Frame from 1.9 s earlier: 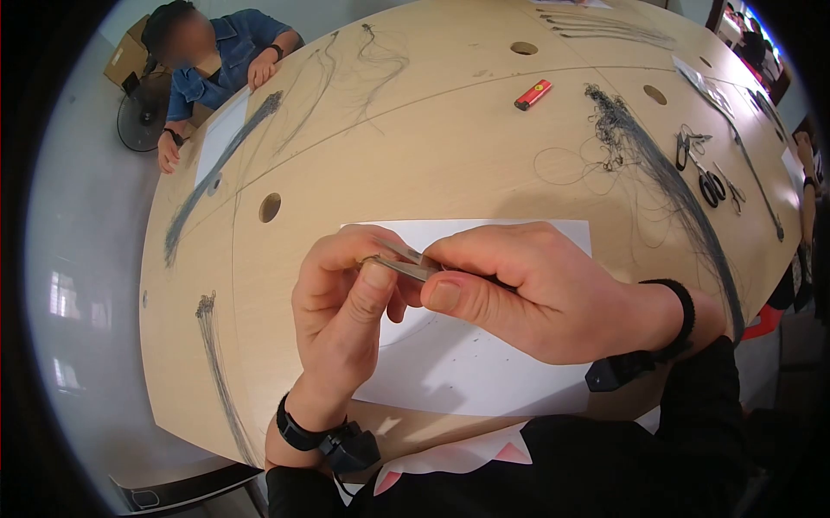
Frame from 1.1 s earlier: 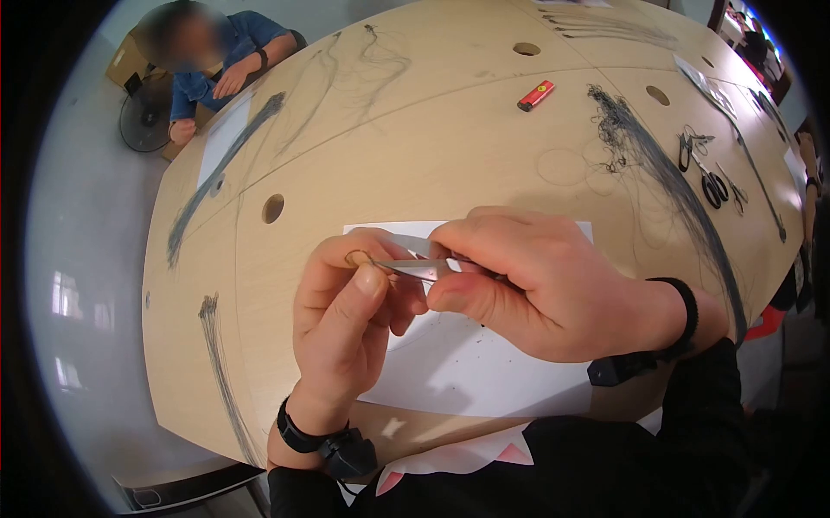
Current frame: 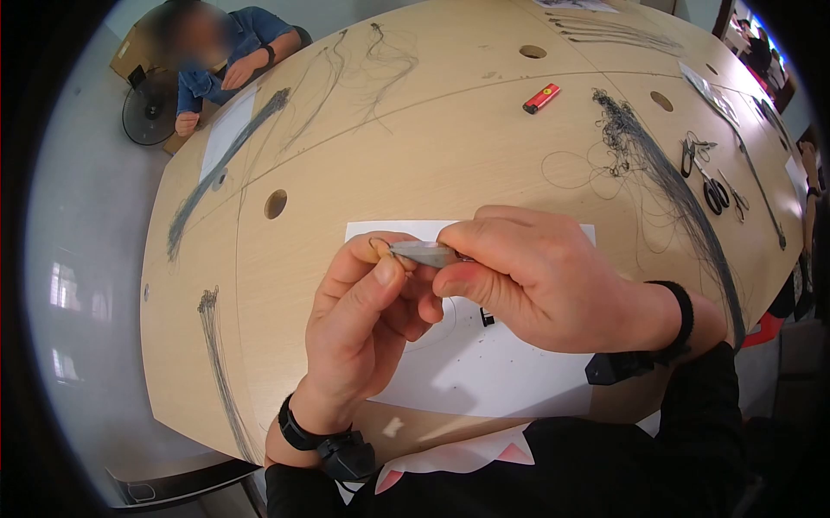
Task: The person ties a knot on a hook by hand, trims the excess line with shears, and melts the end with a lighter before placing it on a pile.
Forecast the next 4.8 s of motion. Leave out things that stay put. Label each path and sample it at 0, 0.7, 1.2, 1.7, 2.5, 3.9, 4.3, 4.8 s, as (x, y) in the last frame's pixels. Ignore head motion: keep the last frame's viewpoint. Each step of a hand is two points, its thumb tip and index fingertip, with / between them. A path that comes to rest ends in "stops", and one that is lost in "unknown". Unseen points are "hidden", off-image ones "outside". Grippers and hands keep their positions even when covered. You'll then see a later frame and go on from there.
pink-handled thread snips: (433, 254) (433, 252) (431, 249) (431, 252) (432, 251) (472, 222) (447, 235) (447, 235)
white and red lighter with black top: (488, 317) (488, 317) (488, 317) (488, 317) (488, 317) (488, 317) (488, 317) (448, 219)
fishing hook with line: (379, 245) (377, 244) (374, 243) (383, 243) (378, 243) (399, 238) (376, 230) (360, 234)
left hand: (376, 261)/(403, 244) (371, 256)/(401, 244) (372, 259)/(401, 246) (381, 262)/(399, 241) (376, 257)/(398, 240) (391, 254)/(413, 254) (368, 250)/(393, 253) (351, 253)/(379, 258)
right hand: (445, 287)/(474, 279) (443, 288)/(470, 277) (445, 286)/(464, 278) (440, 288)/(468, 285) (443, 285)/(464, 286) (476, 234)/(487, 220) (503, 282)/(507, 256) (459, 254)/(462, 260)

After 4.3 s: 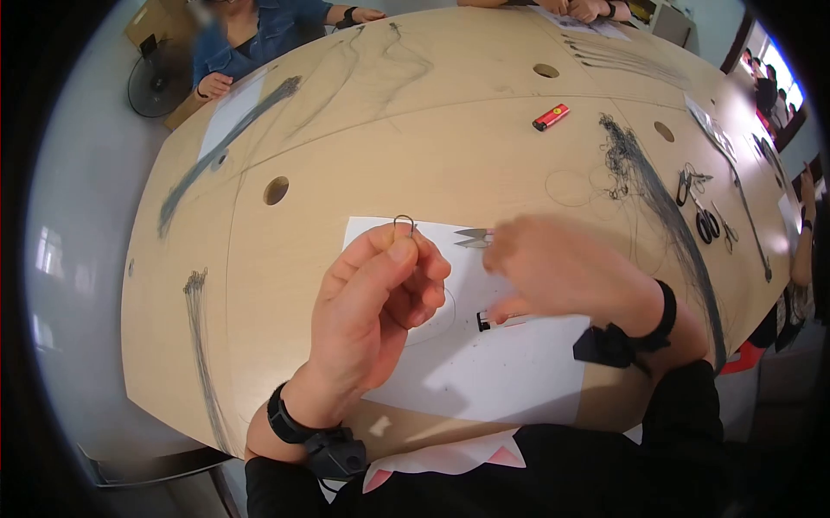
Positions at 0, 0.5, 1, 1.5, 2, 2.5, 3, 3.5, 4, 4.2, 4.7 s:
white and red lighter with black top: (499, 319) (479, 220) (491, 258) (485, 262) (483, 263) (471, 210) hidden hidden hidden (471, 274) (471, 274)
fishing hook with line: (403, 223) (390, 224) (428, 241) (438, 243) (438, 244) (415, 234) (446, 251) (459, 254) (452, 247) (455, 253) (459, 261)
left hand: (393, 241)/(417, 247) (379, 242)/(406, 250) (424, 255)/(446, 259) (428, 258)/(450, 264) (427, 259)/(447, 264) (407, 250)/(432, 259) (431, 267)/(457, 272) (444, 268)/(460, 263) (436, 268)/(455, 269) (439, 270)/(452, 276) (442, 282)/(439, 284)
right hand: (505, 289)/(511, 263) (473, 255)/(473, 263) (489, 185)/(475, 289) (475, 206)/(470, 289) (475, 206)/(468, 293) (464, 223)/(478, 245) (480, 266)/(464, 257) (474, 263)/(492, 255) (489, 277)/(470, 262) (491, 279)/(486, 262) (480, 252)/(477, 240)

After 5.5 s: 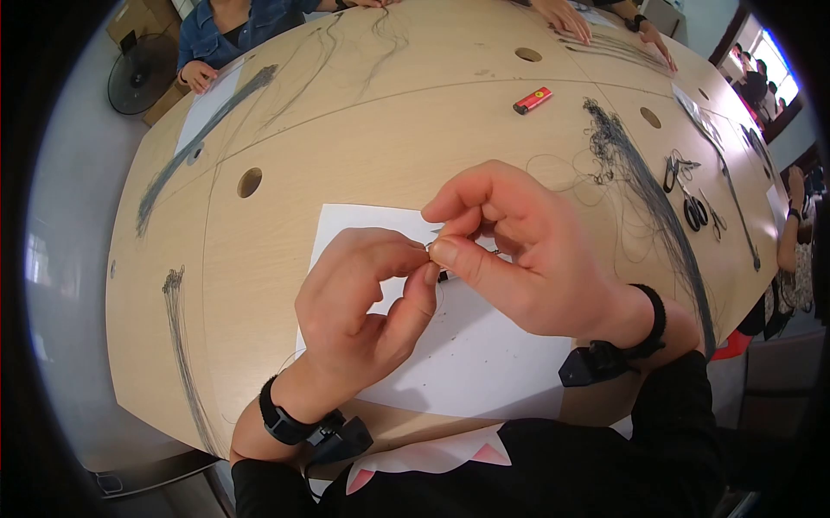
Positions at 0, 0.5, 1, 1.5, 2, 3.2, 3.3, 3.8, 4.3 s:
fishing hook with line: (431, 247) (435, 242) (434, 244) hidden hidden (161, 287) (161, 286) hidden hidden
left hand: (423, 268)/(419, 259) (412, 266)/(428, 258) (420, 266)/(429, 259) (425, 264)/(437, 264) unknown
right hand: (453, 246)/(443, 223) (459, 243)/(442, 210) (454, 245)/(438, 206) (448, 249)/(437, 203) (418, 222)/(413, 211) (496, 267)/(501, 264) (481, 265)/(484, 263) (412, 273)/(405, 264) (392, 280)/(379, 270)

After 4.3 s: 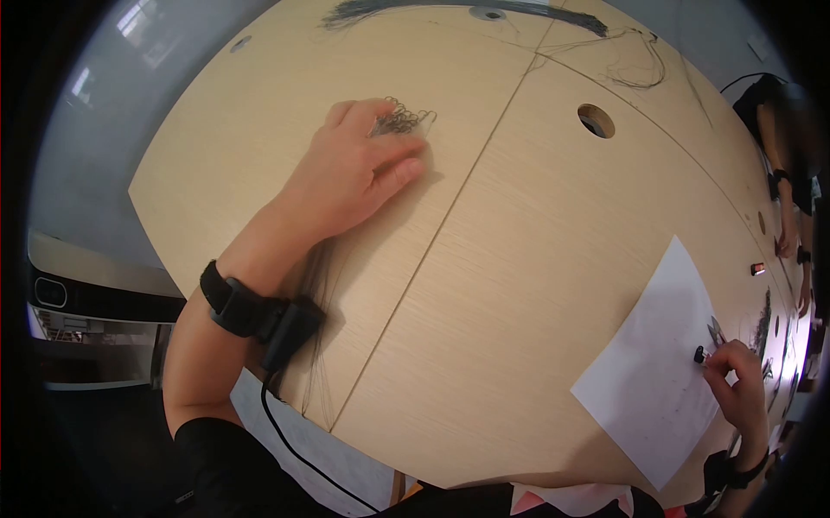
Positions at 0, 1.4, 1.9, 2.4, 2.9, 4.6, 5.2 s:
fishing hook with line: hidden (426, 120) (429, 120) (425, 121) (445, 98) hidden (675, 180)
left hand: (406, 165)/(413, 138) (383, 234)/(368, 178) (272, 213)/(262, 185) (271, 216)/(263, 183) (267, 218)/(260, 185) (332, 247)/(339, 190) (344, 243)/(345, 188)
right hand: (712, 374)/(717, 365) (474, 156)/(446, 132) (439, 114)/(442, 110) (434, 117)/(451, 111) (435, 83)/(451, 95) unknown

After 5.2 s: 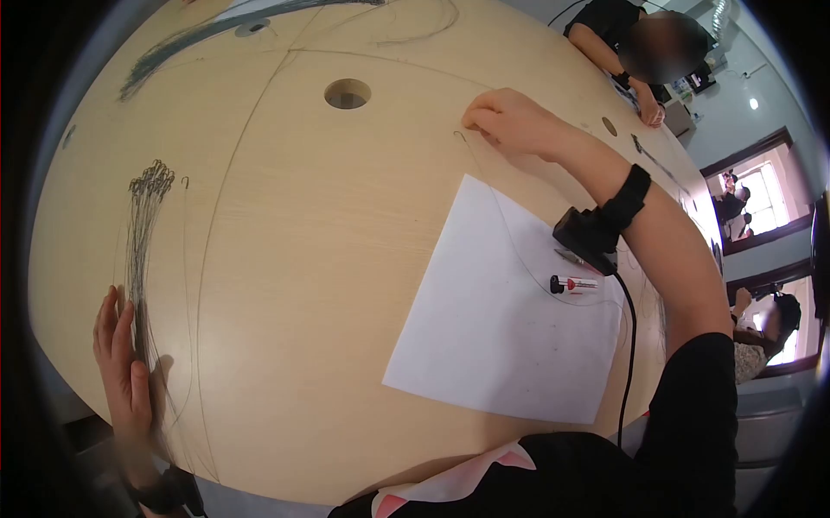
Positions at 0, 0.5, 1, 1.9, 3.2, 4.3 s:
left hand: (140, 359)/(128, 304) (143, 357)/(132, 306) (144, 355)/(134, 305) (144, 355)/(143, 313) unknown
right hand: (474, 115)/(475, 125) (255, 140)/(221, 137) (199, 175)/(174, 168) (190, 167)/(184, 166) (196, 159)/(182, 160) (178, 174)/(181, 167)

